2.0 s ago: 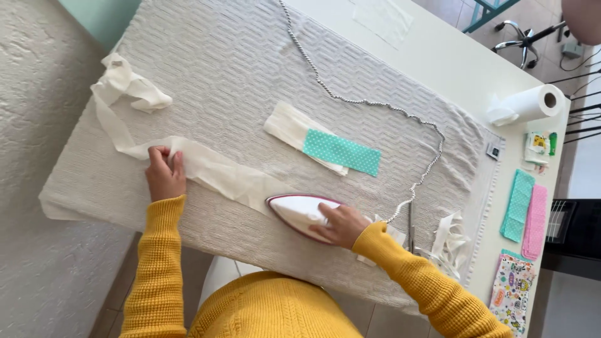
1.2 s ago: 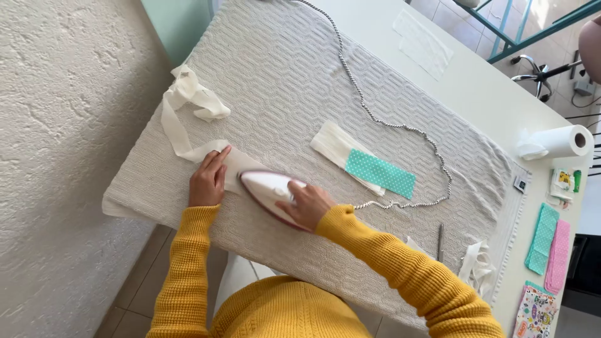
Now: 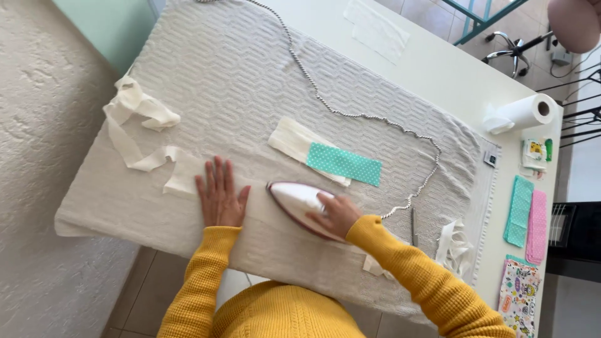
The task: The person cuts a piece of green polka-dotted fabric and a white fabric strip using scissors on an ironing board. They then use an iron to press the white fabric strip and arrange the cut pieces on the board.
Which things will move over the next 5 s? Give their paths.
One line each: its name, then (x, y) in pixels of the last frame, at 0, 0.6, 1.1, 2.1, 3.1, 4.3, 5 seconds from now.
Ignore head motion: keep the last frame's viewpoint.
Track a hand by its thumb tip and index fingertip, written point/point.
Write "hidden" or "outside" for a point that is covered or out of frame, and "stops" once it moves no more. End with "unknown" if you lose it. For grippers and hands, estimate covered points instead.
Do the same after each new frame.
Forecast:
white and magenta iron: (305, 207) (402, 119) (425, 131) stops
green polka-dot fabric piece: (344, 163) (344, 163) (347, 165) (315, 225) (309, 224) (298, 222) (298, 219)
metal scissors: (413, 231) (413, 231) (413, 231) (413, 231) (413, 231) (344, 292) (334, 280)
long white fabric strip: (195, 178) (212, 181) (216, 186) stops
left hand: (250, 186)/(226, 159) (247, 188)/(226, 160) (318, 156)/(303, 145) (291, 208)/(287, 198) (274, 211)/(267, 194) (329, 259)/(338, 230) (329, 255)/(336, 226)
right hand: (305, 218)/(317, 213) (413, 137)/(414, 128) (428, 143)/(433, 137) (337, 238)/(336, 235) (354, 229)/(363, 234) (334, 320)/(334, 299) (317, 293)/(319, 296)

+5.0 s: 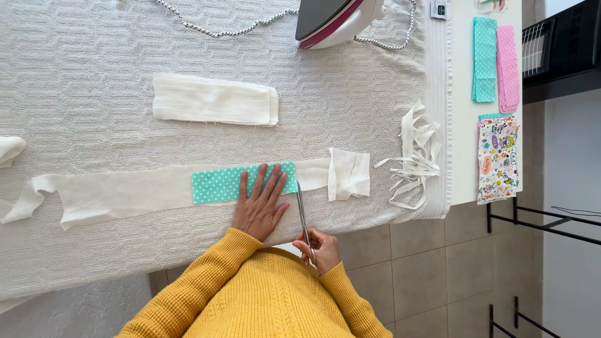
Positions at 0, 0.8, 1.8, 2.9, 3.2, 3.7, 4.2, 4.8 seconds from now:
metal scissors: (304, 225) (301, 212) (299, 215) (195, 250) (192, 246) (185, 227) (181, 224) (178, 208)
long white fabric strip: (122, 193) (122, 193) (122, 193) (109, 193) (109, 191) (104, 189) (100, 189) (95, 189)
left hand: (290, 205)/(285, 173) (289, 204)/(282, 172) (257, 212)/(236, 178) (177, 223)/(192, 206) (176, 221)/(188, 203) (172, 221)/(184, 202) stops
right hand: (294, 242)/(298, 243) (291, 228)/(296, 230) (289, 229)/(295, 231) (205, 273)/(215, 273) (201, 267)/(211, 267) (193, 248)/(204, 251) (191, 245)/(201, 248) (187, 227)/(199, 233)

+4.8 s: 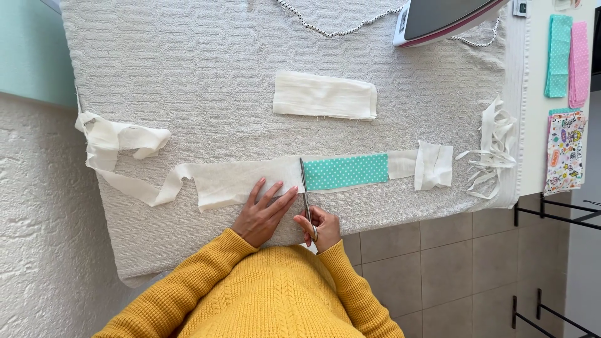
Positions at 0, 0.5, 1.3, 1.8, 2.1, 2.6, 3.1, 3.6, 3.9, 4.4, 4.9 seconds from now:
green polka-dot fabric piece: (346, 172) (346, 172) (346, 172) (346, 172) (345, 172) (343, 167) (375, 173) (354, 166) (352, 158) (356, 153) (359, 155)
metal scissors: (307, 201) (306, 195) (409, 184) (402, 142) (409, 122) (378, 133) (386, 115) (304, 150) (417, 190) (401, 206) (399, 205)
small white fabric offcut: (402, 163) (402, 163) (402, 163) (397, 163) (405, 145) (431, 128) stops
left hand: (284, 212)/(294, 194) (282, 212)/(294, 195) (323, 212)/(330, 193) (327, 208)/(307, 205) (311, 187)/(291, 187) (316, 167)/(310, 148) (373, 195)/(366, 187) (369, 190)/(368, 186) (369, 191)/(374, 194) (375, 193)/(376, 194) (378, 193)/(379, 195)
right hand: (295, 217)/(302, 223) (295, 213)/(301, 218) (404, 206)/(412, 201) (404, 159)/(407, 144) (416, 138)/(418, 129) (377, 158)/(384, 140) (395, 132)/(396, 118) (329, 159)/(314, 136) (429, 211)/(431, 201) (408, 226)/(411, 221) (403, 226)/(411, 220)

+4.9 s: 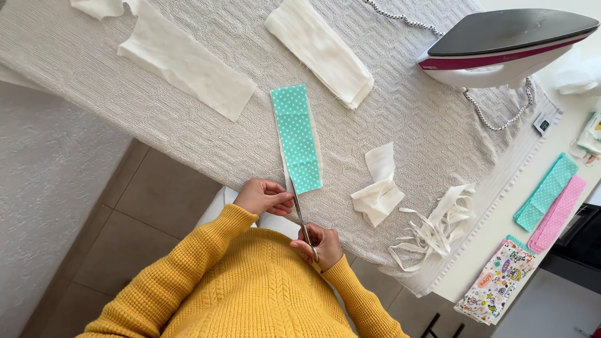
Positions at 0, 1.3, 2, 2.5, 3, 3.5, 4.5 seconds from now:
green polka-dot fabric piece: (296, 139) (296, 139) (295, 138) (296, 147) (296, 147) (290, 154) (269, 147)
metal scissors: (302, 223) (295, 189) (293, 175) (311, 205) (498, 316) (353, 184) (367, 148)
thin white fabric trimming: hidden (289, 183) (288, 175) (296, 208) (427, 237) hidden hidden
left hand: (290, 194)/(291, 198) (289, 198)/(292, 199) (289, 197)/(291, 197) (301, 240)/(299, 236) (432, 271)/(431, 266) (281, 112)/(271, 90) (248, 137)/(245, 119)
right hand: (290, 243)/(302, 245) (288, 211)/(296, 215) (288, 197)/(295, 201) (307, 235)/(310, 233) (460, 324)/(445, 308) (329, 208)/(349, 187) (311, 168)/(324, 138)

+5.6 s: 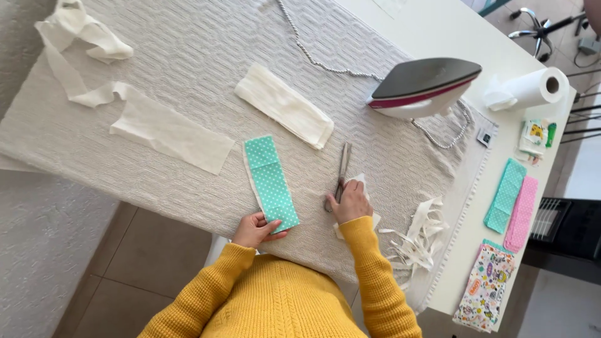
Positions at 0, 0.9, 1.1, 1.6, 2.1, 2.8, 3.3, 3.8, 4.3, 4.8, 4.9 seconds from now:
metal scissors: (341, 180) (354, 221) (298, 265) (280, 257) (278, 248) (276, 241) (273, 234) (272, 232) (269, 218) (267, 213) (267, 211)
left hand: (280, 222)/(282, 218) (267, 220)/(275, 216) (254, 212)/(264, 212) (266, 214)/(266, 217) (265, 214)/(266, 217) (265, 213)/(264, 215) (264, 214)/(265, 214) (259, 195)/(260, 199) stops
right hand: (326, 195)/(349, 189) (353, 239)/(343, 218) (298, 292)/(297, 275) (275, 284)/(277, 284) (269, 273)/(277, 273) (270, 267)/(277, 270) (266, 258)/(275, 262) (265, 257)/(274, 261) (261, 243)/(271, 249) (263, 237)/(271, 244) (261, 233)/(270, 239)

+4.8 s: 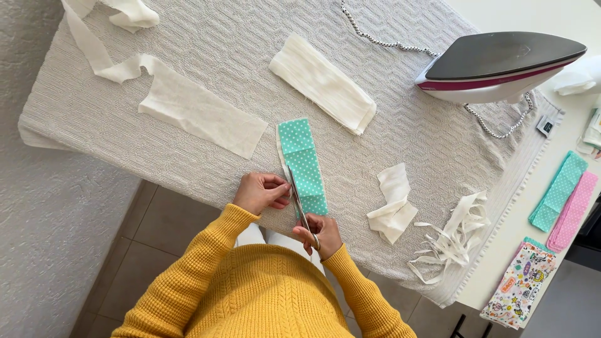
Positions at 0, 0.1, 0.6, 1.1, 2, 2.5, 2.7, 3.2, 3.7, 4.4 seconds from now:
green polka-dot fabric piece: (302, 169) (303, 168) (301, 167) (300, 163) (301, 160) (301, 160) (302, 160) (318, 175) (318, 175) (293, 179)
metal scissors: (300, 206) (299, 203) (296, 200) (295, 192) (294, 178) (292, 169) (291, 164) (388, 189) (478, 234) (429, 176)
thin white fabric trimming: hidden hidden (279, 158) (281, 158) (282, 149) (282, 148) (281, 150) (347, 191) (427, 233) hidden
left hand: (288, 186)/(290, 187) (288, 186)/(289, 187) (280, 166)/(281, 167) (282, 165)/(284, 166) (281, 153)/(285, 156) (283, 154)/(286, 155) (282, 154)/(285, 155) (350, 196)/(348, 195) (414, 236)/(421, 226) (280, 148)/(279, 134)
right hand: (293, 229)/(300, 235) (291, 224)/(299, 230) (287, 224)/(297, 228) (288, 214)/(296, 219) (287, 200)/(294, 207) (285, 191)/(296, 200) (283, 183)/(293, 193) (359, 212)/(366, 215) (447, 248)/(465, 238) (293, 166)/(317, 128)

